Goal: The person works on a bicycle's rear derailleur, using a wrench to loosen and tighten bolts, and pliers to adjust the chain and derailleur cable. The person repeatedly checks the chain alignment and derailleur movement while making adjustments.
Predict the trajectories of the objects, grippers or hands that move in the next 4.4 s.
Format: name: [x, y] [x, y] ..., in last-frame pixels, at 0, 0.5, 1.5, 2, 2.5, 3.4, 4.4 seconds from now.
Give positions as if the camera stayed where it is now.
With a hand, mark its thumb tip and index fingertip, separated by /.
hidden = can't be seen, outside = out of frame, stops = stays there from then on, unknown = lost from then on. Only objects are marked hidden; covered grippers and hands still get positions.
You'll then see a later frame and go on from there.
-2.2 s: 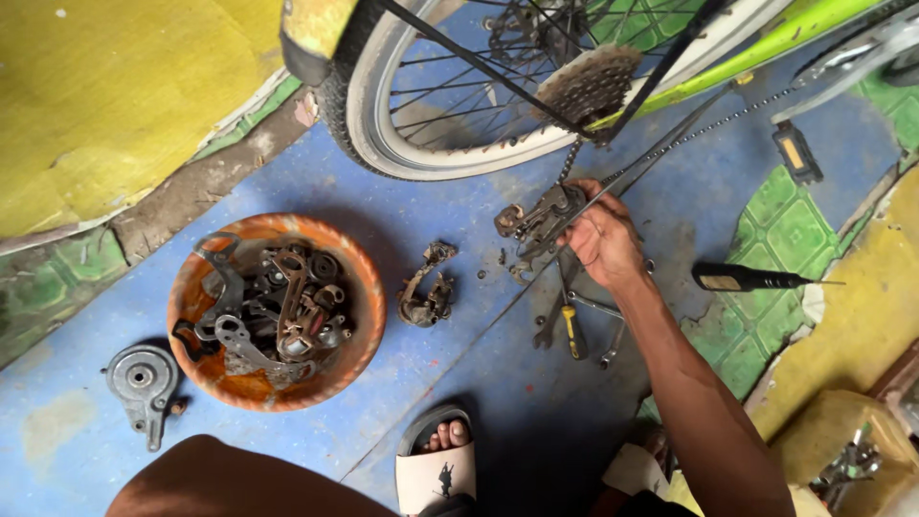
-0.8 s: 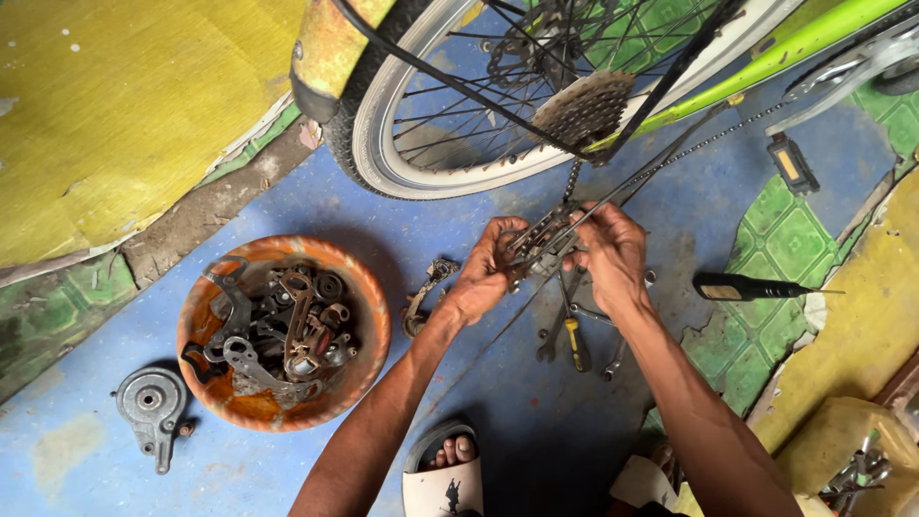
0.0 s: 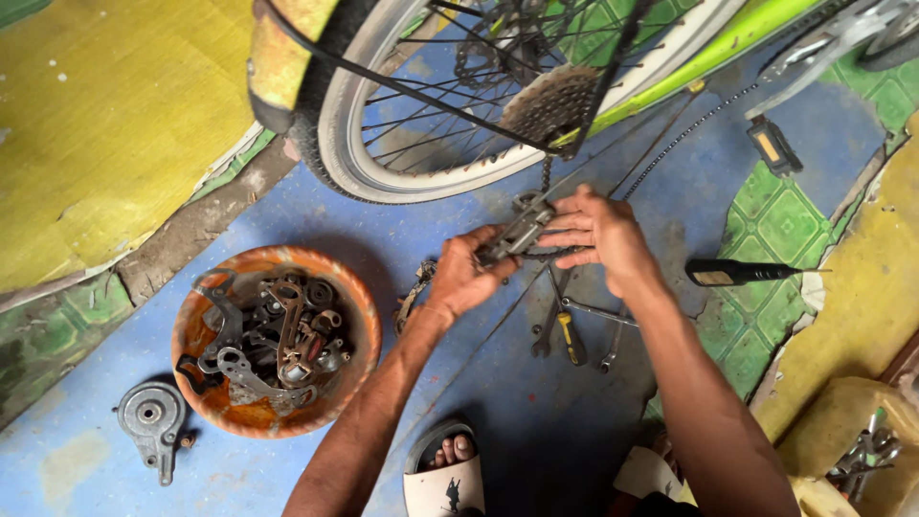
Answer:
metal rear derailleur: [517, 234] [513, 231] [493, 226] [491, 230] [474, 245] [472, 251] [481, 238]
bicycle chain: [661, 155] [663, 199] [644, 203] [659, 213] [655, 208] [684, 216] [693, 175]
small silver ring wrench: [602, 313] [602, 313] [602, 313] [602, 313] [602, 313] [602, 313] [606, 334]
left hand: [516, 267]/[510, 232] [498, 262]/[512, 238] [485, 255]/[493, 254] [518, 247]/[511, 228] [497, 255]/[480, 231] [502, 274]/[497, 248] [507, 261]/[504, 245]
right hand: [580, 192]/[555, 207] [544, 272]/[545, 250] [508, 302]/[501, 281] [506, 293]/[506, 276] [519, 256]/[516, 240] [507, 279]/[514, 254] [570, 311]/[569, 304]

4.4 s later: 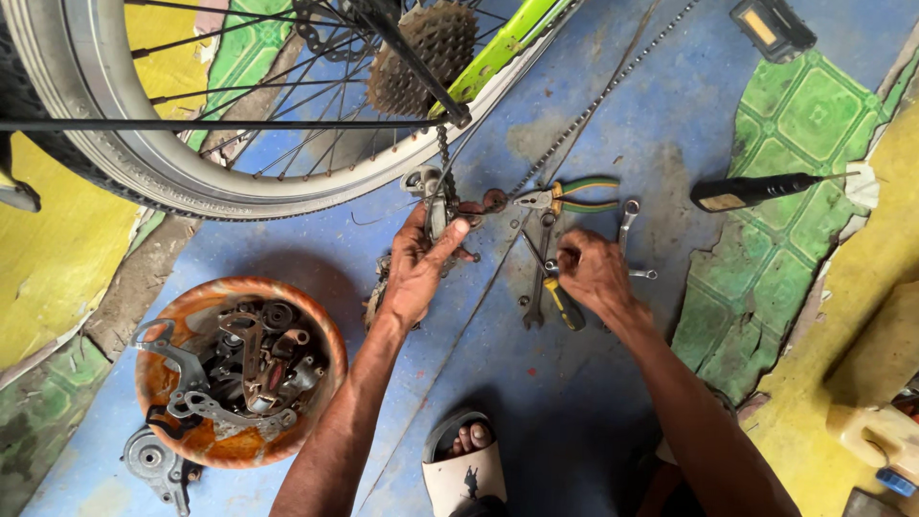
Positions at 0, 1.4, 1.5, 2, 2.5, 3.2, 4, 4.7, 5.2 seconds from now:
metal rear derailleur: [438, 205] [433, 175] [432, 168] [429, 152] [435, 152] [439, 157] [451, 180] [445, 174] [444, 173]
bicycle chain: [566, 136] [566, 136] [566, 136] [566, 136] [566, 136] [566, 136] [553, 102] stops
small silver ring wrench: [603, 270] [505, 225] [503, 218] [493, 203] [554, 188] [604, 259] stops
left hand: [466, 223]/[465, 206] [458, 178]/[462, 175] [456, 170]/[459, 166] [454, 159]/[456, 157] [459, 165]/[465, 172] [465, 170]/[461, 166] [480, 194]/[464, 181] [465, 181]/[461, 173] [456, 172]/[467, 175]
right hand: [565, 253]/[563, 246] [481, 212]/[485, 210] [479, 204]/[482, 202] [470, 192]/[473, 197] [514, 185]/[508, 180] [508, 227]/[517, 221] [484, 184]/[476, 186] [477, 189]/[489, 188] [478, 194]/[490, 187]

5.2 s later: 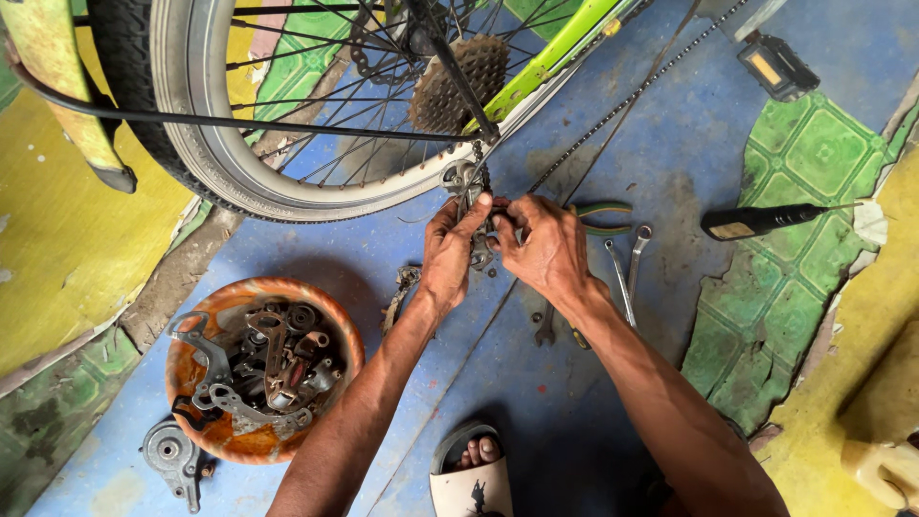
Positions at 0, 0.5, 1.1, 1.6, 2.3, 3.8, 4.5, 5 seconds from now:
metal rear derailleur: [471, 200] [467, 200] [465, 201] [460, 201] [457, 198] [436, 193] [440, 198] [446, 203]
bicycle chain: [582, 141] [578, 141] [576, 142] [570, 142] [569, 142] [548, 150] stops
left hand: [483, 199]/[492, 202] [480, 198]/[488, 204] [477, 199]/[488, 204] [471, 197]/[482, 199] [465, 193]/[475, 199] [448, 194]/[459, 200] [452, 196]/[464, 198] [456, 198]/[468, 204]
right hand: [501, 220]/[513, 214] [503, 223]/[511, 212] [502, 223]/[503, 209] [497, 218]/[494, 205] [496, 218]/[485, 202] [469, 246]/[464, 238] [492, 257]/[485, 247] [479, 248]/[476, 203]

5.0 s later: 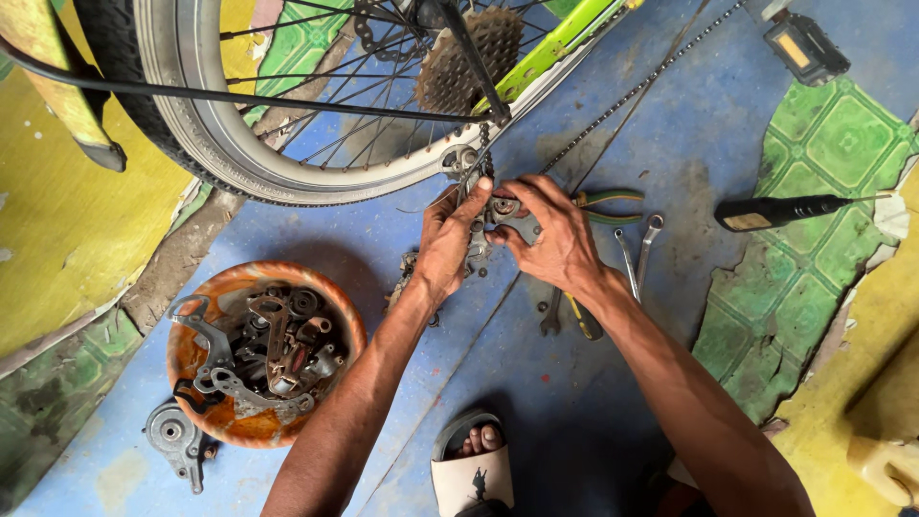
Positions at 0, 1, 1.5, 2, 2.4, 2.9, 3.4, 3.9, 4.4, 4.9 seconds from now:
reddish-brown pulley wheel: hidden hidden hidden hidden [496, 206] [499, 200] [504, 198] [522, 190] [518, 245] [507, 238]
right hand: [504, 233]/[503, 186] [506, 223]/[496, 182] [500, 237]/[497, 192] [503, 227]/[496, 176] [508, 220]/[498, 179] [512, 204]/[500, 182] [515, 192]/[510, 195] [533, 181]/[527, 182] [525, 240]/[518, 234] [499, 235]/[490, 233]

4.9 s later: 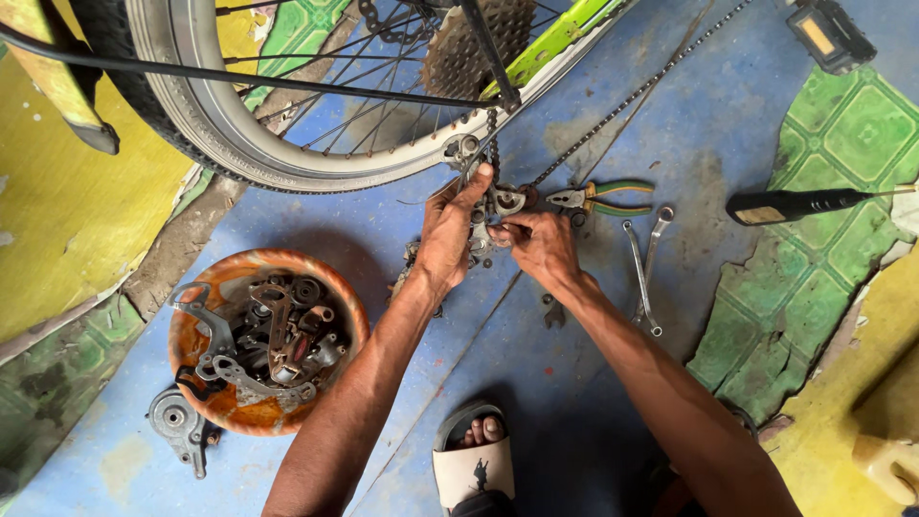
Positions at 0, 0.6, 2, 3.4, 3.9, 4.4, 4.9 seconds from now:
bicycle chain: [593, 131] [593, 131] [636, 143] stops
left hand: [484, 170]/[495, 178] [490, 168]/[504, 185] [484, 186]/[501, 182] [489, 192]/[493, 185] stops
right hand: [505, 227]/[495, 225] [526, 221]/[528, 192] [507, 221]/[501, 210] [511, 227]/[519, 203] [515, 217]/[520, 197] [526, 215]/[521, 181] [543, 207]/[519, 168]

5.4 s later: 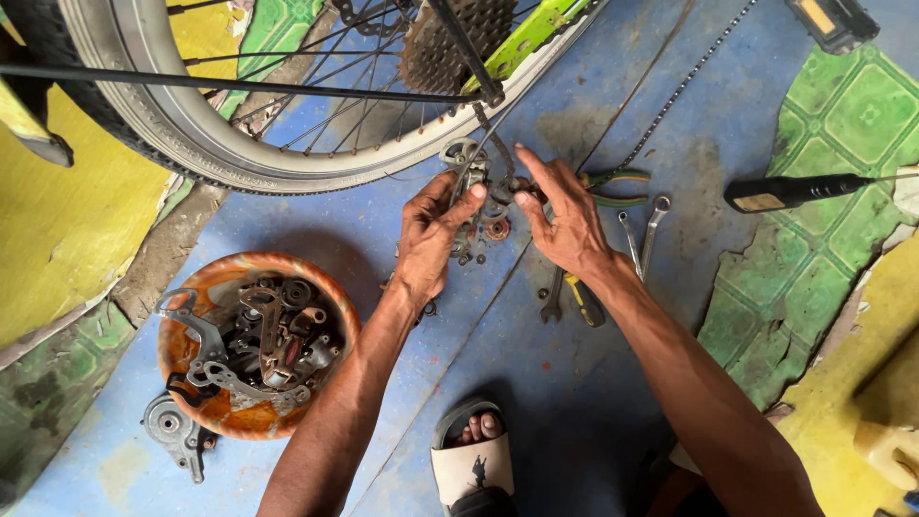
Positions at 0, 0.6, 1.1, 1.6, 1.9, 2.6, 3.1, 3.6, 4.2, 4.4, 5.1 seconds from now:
bicycle chain: [646, 134] [643, 124] [632, 123] [622, 124] [620, 123] [608, 126] [608, 124] [612, 129] [613, 132] [613, 133] [622, 133]
left hand: [480, 190]/[480, 188] [478, 190]/[473, 186] [489, 191]/[482, 166] [489, 195]/[480, 176] [476, 191]/[474, 177] [472, 184]/[469, 161] [479, 184]/[478, 165] [484, 183]/[481, 160] [483, 179]/[482, 160] [485, 179]/[486, 160] [486, 200]/[486, 167]
right hand: [521, 196]/[520, 150] [518, 151]/[508, 136] [502, 177]/[499, 160] [500, 182]/[495, 166] [514, 186]/[491, 171] [506, 194]/[504, 173] [515, 197]/[504, 178] [487, 218]/[495, 178] [488, 211]/[499, 178] [494, 212]/[504, 176] [505, 212]/[505, 180]

